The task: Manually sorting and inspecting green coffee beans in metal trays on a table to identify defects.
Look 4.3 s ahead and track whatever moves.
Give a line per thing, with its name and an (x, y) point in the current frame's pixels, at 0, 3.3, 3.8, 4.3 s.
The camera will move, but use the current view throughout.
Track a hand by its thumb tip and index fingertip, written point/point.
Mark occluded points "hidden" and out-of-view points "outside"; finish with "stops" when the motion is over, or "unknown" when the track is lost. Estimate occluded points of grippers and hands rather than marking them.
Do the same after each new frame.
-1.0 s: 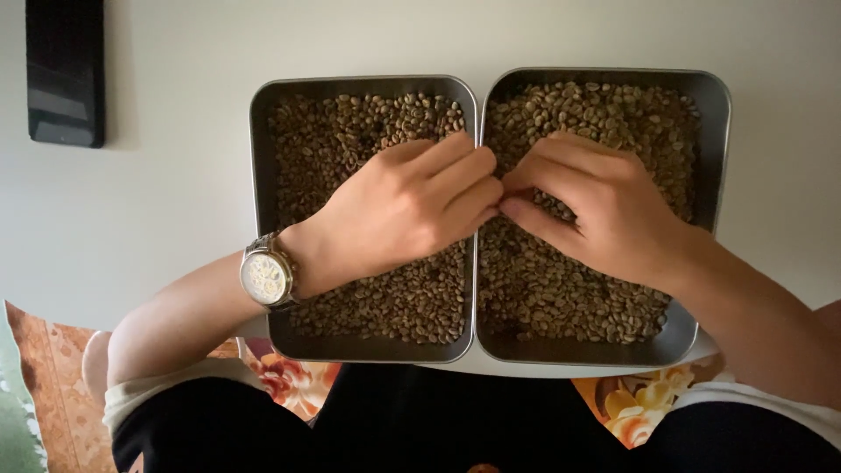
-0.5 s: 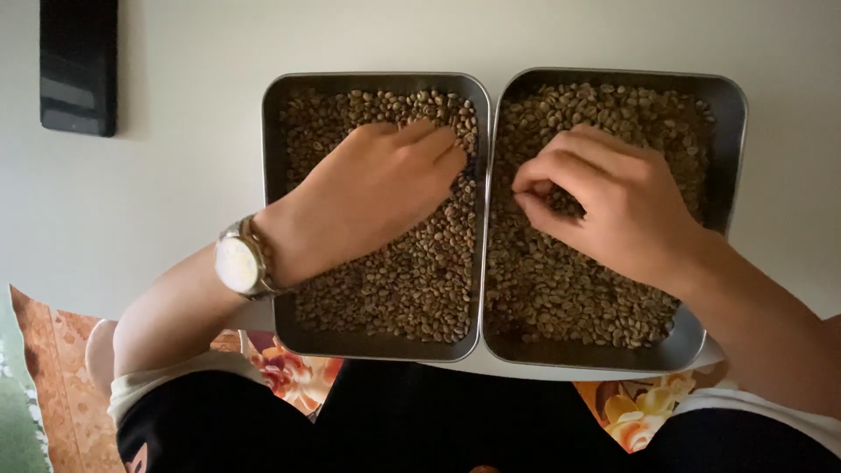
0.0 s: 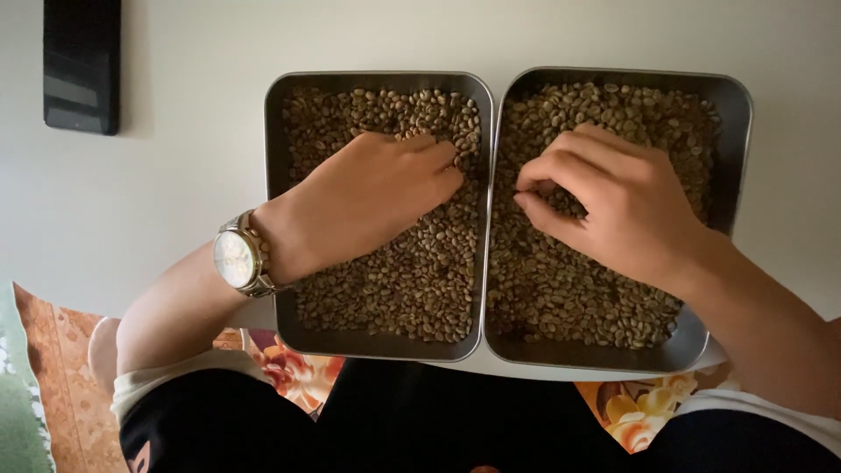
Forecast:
right hand: (525, 185)/(529, 186) (642, 320)/(647, 325) outside (824, 145)/(829, 151)

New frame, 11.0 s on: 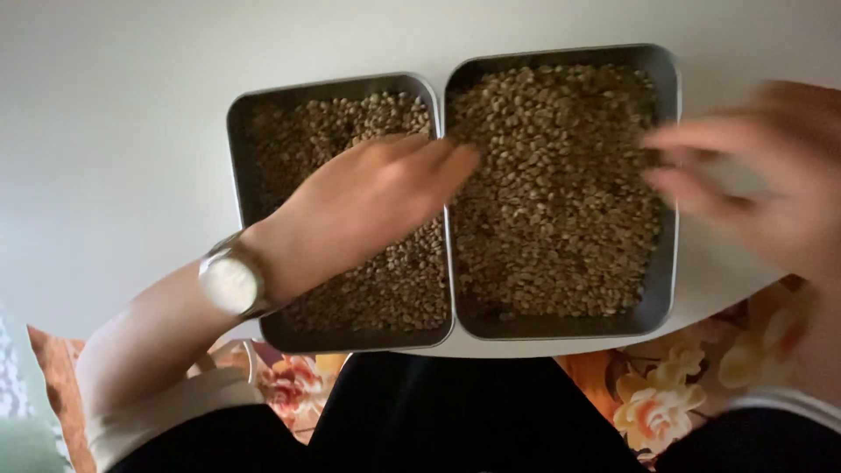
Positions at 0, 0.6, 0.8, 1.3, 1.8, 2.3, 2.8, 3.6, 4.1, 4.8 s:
left hand: (427, 163)/(453, 160) (401, 150)/(398, 141) (360, 169)/(355, 162) (356, 169)/(357, 163) (382, 176)/(384, 176) (477, 137)/(483, 125) (475, 132)/(477, 126) (393, 168)/(404, 163) (466, 130)/(467, 123) (354, 201)/(375, 189)
right hand: (625, 155)/(621, 135) (492, 127)/(495, 117) (489, 151)/(491, 131) (500, 188)/(501, 144) (501, 164)/(501, 156) (502, 171)/(502, 144) (506, 163)/(509, 145) (511, 139)/(506, 132) (502, 157)/(500, 135) (501, 134)/(501, 137)

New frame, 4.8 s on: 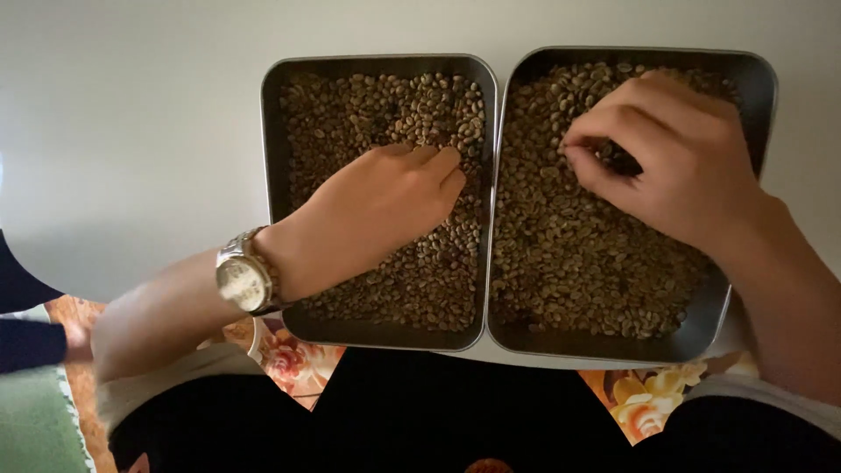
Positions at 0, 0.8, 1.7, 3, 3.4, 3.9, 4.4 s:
left hand: (411, 189)/(435, 179) (479, 140)/(493, 141) (443, 184)/(468, 176) (569, 198)/(593, 179) (524, 180)/(508, 172) (489, 166)/(495, 158) (495, 180)/(503, 164)
right hand: (580, 135)/(582, 139) (572, 160)/(575, 147) (590, 138)/(588, 129) (601, 193)/(602, 170) (625, 192)/(616, 178) (594, 166)/(578, 153) (593, 195)/(589, 178)

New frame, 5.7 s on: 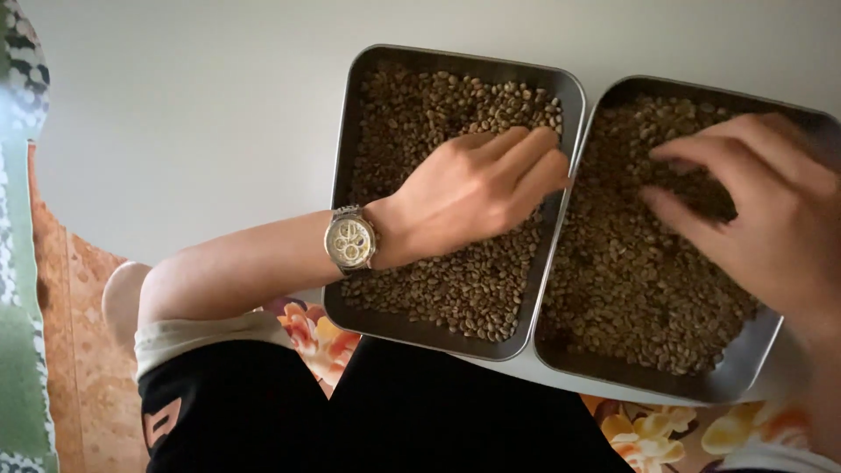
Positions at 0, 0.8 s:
left hand: (560, 163)/(542, 167) (467, 179)/(485, 166)
right hand: (657, 196)/(662, 162) (611, 185)/(614, 177)

